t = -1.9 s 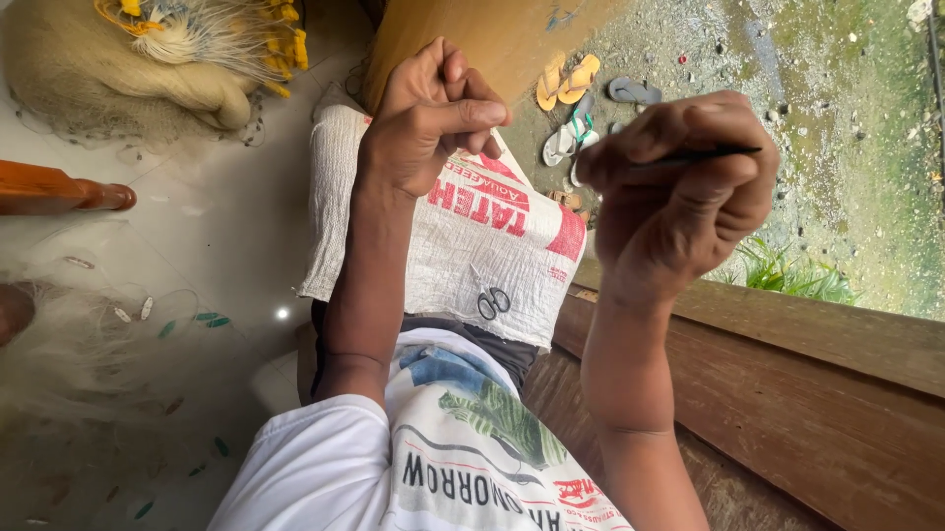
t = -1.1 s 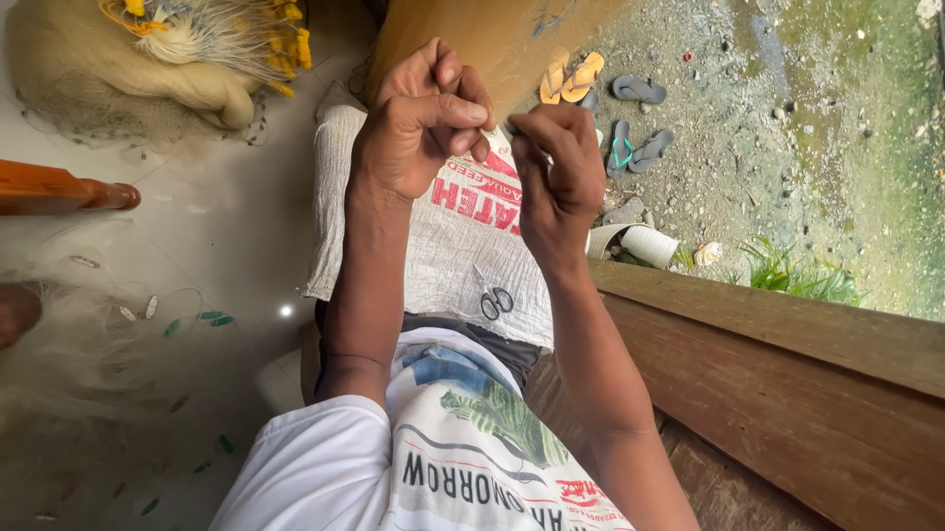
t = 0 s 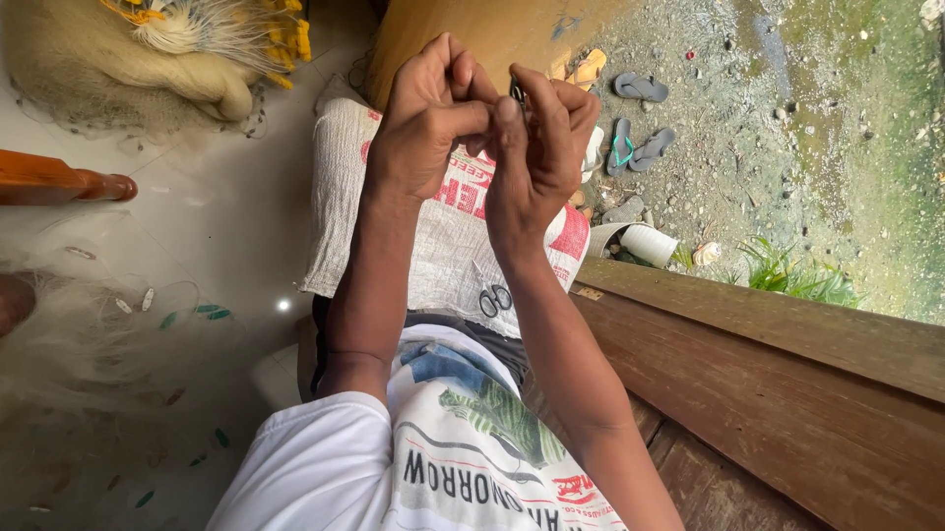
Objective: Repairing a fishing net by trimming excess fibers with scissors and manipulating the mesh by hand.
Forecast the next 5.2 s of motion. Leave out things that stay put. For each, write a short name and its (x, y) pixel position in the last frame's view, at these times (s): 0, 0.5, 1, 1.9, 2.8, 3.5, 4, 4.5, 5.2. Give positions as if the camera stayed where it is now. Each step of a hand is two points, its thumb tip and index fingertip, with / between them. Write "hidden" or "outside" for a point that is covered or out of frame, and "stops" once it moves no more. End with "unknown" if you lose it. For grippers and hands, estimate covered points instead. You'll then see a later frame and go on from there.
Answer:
dark netting needle: (518, 94) (591, 189) (555, 133) (565, 113) (579, 111) (576, 140) (538, 191) (569, 121) (554, 150)
fine golden-tan fishing net: (480, 41) (476, 32) (536, 21) (550, 32) (573, 25) (569, 38) (565, 44) stops
left hand: (496, 119)/(458, 85) (487, 103)/(443, 80) (499, 127)/(450, 100) (494, 124)/(447, 110) (499, 122)/(440, 107) (497, 123)/(455, 120) (497, 124)/(456, 119) (492, 129)/(447, 128) (499, 130)/(458, 134)
right hand: (508, 105)/(518, 72) (610, 188)/(604, 175) (576, 87)/(534, 94) (549, 83)/(550, 94) (558, 87)/(551, 95) (548, 124)/(547, 139) (511, 184)/(510, 196) (536, 106)/(532, 119) (536, 130)/(529, 140)

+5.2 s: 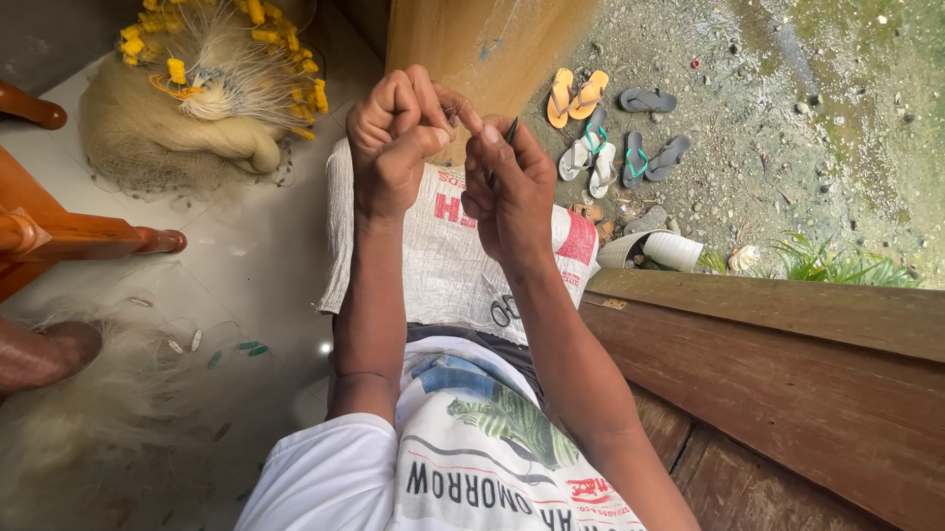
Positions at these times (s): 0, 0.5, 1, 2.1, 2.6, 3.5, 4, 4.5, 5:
dark netting needle: (503, 148) (520, 225) (529, 205) (512, 281) (450, 298) (459, 252) (471, 248) (478, 247) (507, 147)
fine golden-tan fishing net: (484, 52) (477, 62) (467, 63) (456, 65) (443, 70) (461, 72) (473, 73) (463, 61) (453, 65)
left hand: (446, 133)/(411, 141) (449, 139)/(413, 152) (438, 137)/(413, 151) (433, 138)/(403, 152) (441, 157)/(399, 171) (439, 105)/(465, 131) (454, 99)/(460, 114) (421, 117)/(435, 115) (424, 124)/(434, 123)
right hand: (484, 131)/(481, 142) (494, 224)/(489, 233) (493, 217)/(486, 213) (480, 275)/(471, 262) (442, 279)/(427, 279) (442, 237)/(434, 234) (453, 235)/(445, 230) (454, 231)/(453, 216) (516, 153)/(511, 130)

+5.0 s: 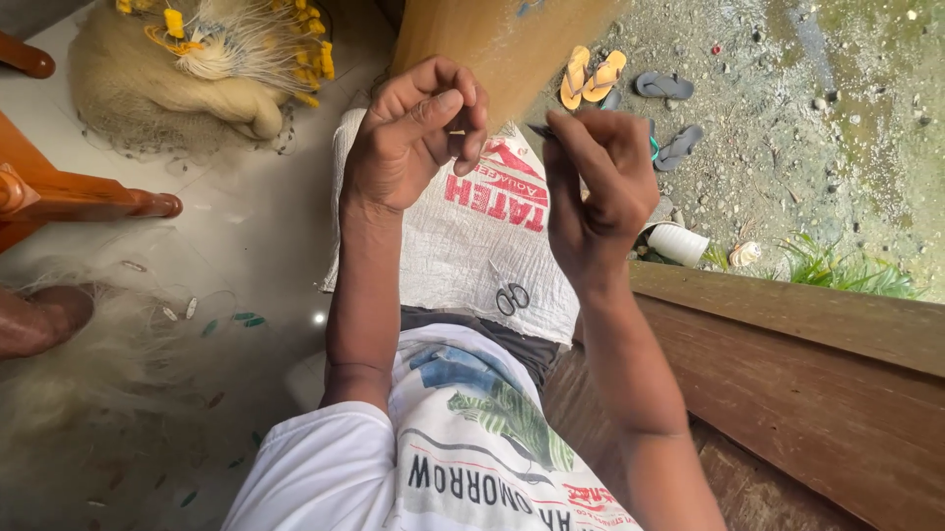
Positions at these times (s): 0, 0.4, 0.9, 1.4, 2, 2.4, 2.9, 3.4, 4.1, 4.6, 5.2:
dark netting needle: (546, 134) (499, 91) (462, 139) (420, 267) (516, 134) (538, 187) (567, 211) (549, 196) (533, 238) (513, 254) (501, 266)
fine golden-tan fishing net: (495, 37) (488, 20) (497, 21) (508, 21) (503, 17) (504, 20) (497, 22) (493, 23) (481, 25) (471, 25) (461, 32)
left hand: (458, 102)/(467, 102) (449, 97)/(465, 103) (457, 91)/(473, 108) (482, 112)/(455, 86) (475, 108)/(480, 104) (484, 103)/(480, 105) (495, 126)/(484, 117) (502, 119)/(484, 106) (488, 128)/(478, 114) (489, 122)/(478, 112) (472, 148)/(463, 137)
right hand: (555, 141)/(553, 115) (504, 76)/(504, 81) (478, 122)/(462, 120) (403, 286)/(405, 296) (517, 141)/(509, 120) (506, 210)/(493, 187) (561, 257)/(552, 242) (527, 186)/(530, 177) (508, 222)/(500, 222) (493, 236)/(485, 241) (494, 258)/(475, 261)

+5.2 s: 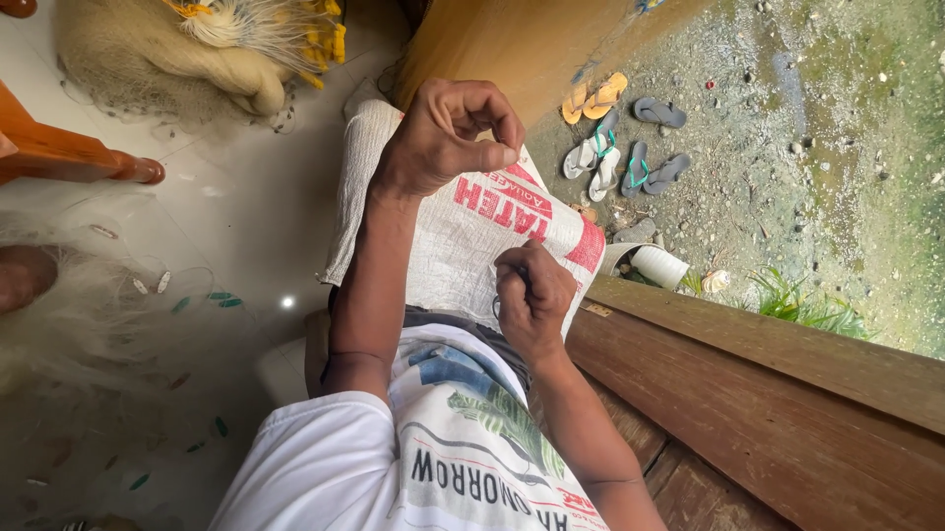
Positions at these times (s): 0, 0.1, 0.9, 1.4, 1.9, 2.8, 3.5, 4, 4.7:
dark netting needle: (524, 277) (525, 279) (749, 75) (666, 179) (656, 192) (704, 155) (623, 201) (575, 228) (525, 263)
fine golden-tan fishing net: (524, 44) (528, 42) (561, 24) (571, 34) (572, 47) (572, 58) (568, 57) (552, 48) (528, 65)
left hand: (517, 159)/(509, 147) (517, 155)/(509, 146) (511, 92)/(514, 93) (577, 65)/(582, 72) (543, 43)/(571, 77) (521, 42)/(531, 45) (541, 78)/(524, 79) (540, 102)/(512, 91) (527, 148)/(488, 125)
right hand: (518, 269)/(499, 270) (519, 270)/(500, 275) (721, 69)/(711, 83) (639, 174)/(631, 177) (631, 185)/(624, 189) (674, 157)/(669, 166) (597, 199)/(590, 203) (550, 220)/(544, 222) (508, 245)/(500, 254)

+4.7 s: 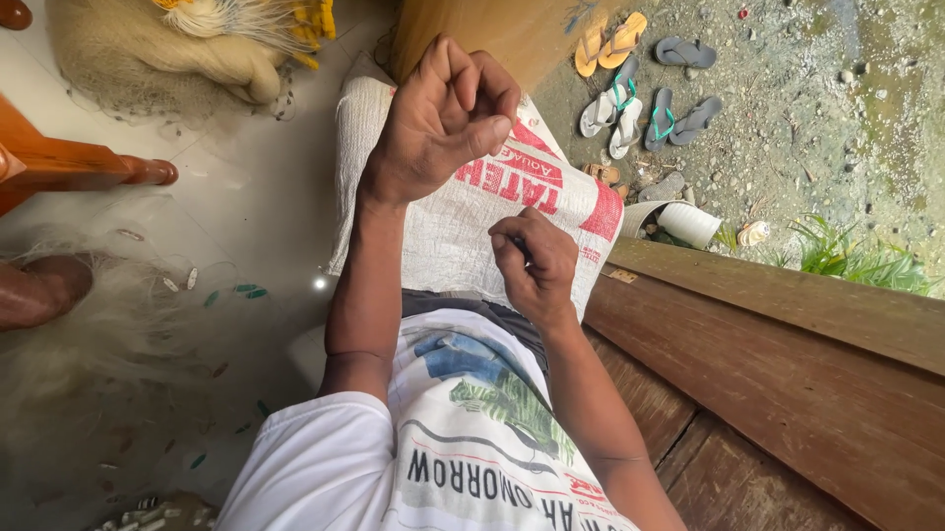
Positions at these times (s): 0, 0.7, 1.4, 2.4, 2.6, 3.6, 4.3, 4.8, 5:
dark netting needle: (521, 248) (515, 255) hidden (573, 225) (554, 217) (581, 229) (608, 244) (595, 237) (598, 231)
fine golden-tan fishing net: (495, 30) (491, 24) outside (537, 6) (545, 1) (550, 19) (566, 33) (571, 31) (577, 16)
left hand: (504, 126)/(458, 104) (510, 134)/(462, 117) (539, 104)/(472, 96) (510, 79)/(471, 53) (518, 77)/(473, 53) (564, 67)/(592, 77) (550, 55)/(553, 67) (551, 39)/(521, 55) (562, 26)/(531, 24)
right hand: (502, 230)/(494, 240) (499, 239)/(489, 250) (444, 149)/(461, 153) (558, 204)/(551, 204) (542, 198)/(540, 193) (568, 207)/(565, 203) (586, 223)/(576, 225) (573, 216)/(565, 218) (575, 210)/(569, 209)

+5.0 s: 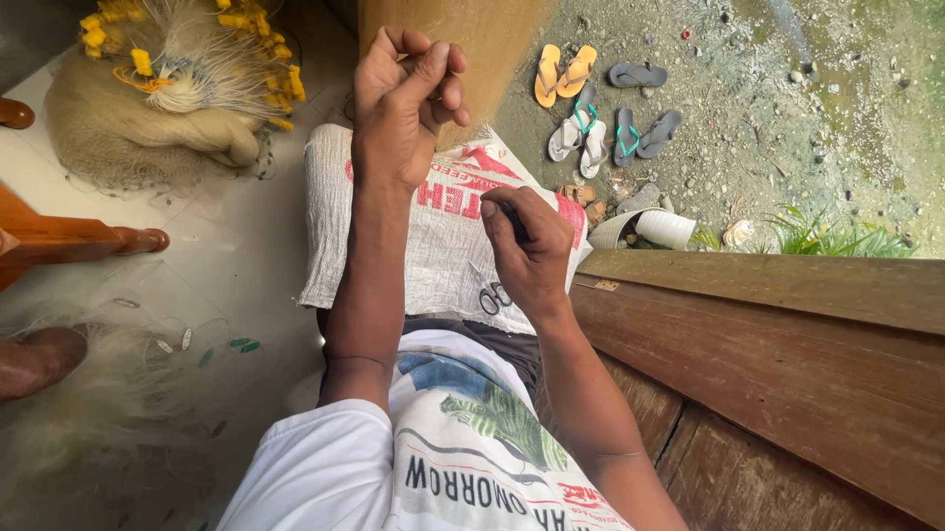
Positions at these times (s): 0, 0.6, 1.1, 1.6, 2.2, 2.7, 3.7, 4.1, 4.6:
dark netting needle: (512, 220) (522, 220) (522, 219) (525, 218) (512, 225) (514, 222) (368, 203) (484, 76) (481, 83)
fine golden-tan fishing net: (458, 38) (437, 22) (430, 24) (433, 27) (422, 23) (412, 29) (401, 13) (406, 12) (418, 15)
left hand: (445, 48)/(421, 51) (440, 98)/(416, 81) (434, 87)/(448, 93) (445, 72)/(437, 71) (444, 82)/(405, 75) (421, 94)/(370, 88) (418, 106)/(359, 105) (420, 92)/(357, 77) (418, 82)/(361, 63)
right hand: (488, 203)/(484, 204) (495, 204)/(492, 205) (496, 203)/(495, 205) (497, 199)/(495, 204) (481, 208)/(476, 212) (483, 210)/(480, 212) (350, 195)/(350, 175) (455, 56)/(454, 58) (435, 70)/(444, 85)

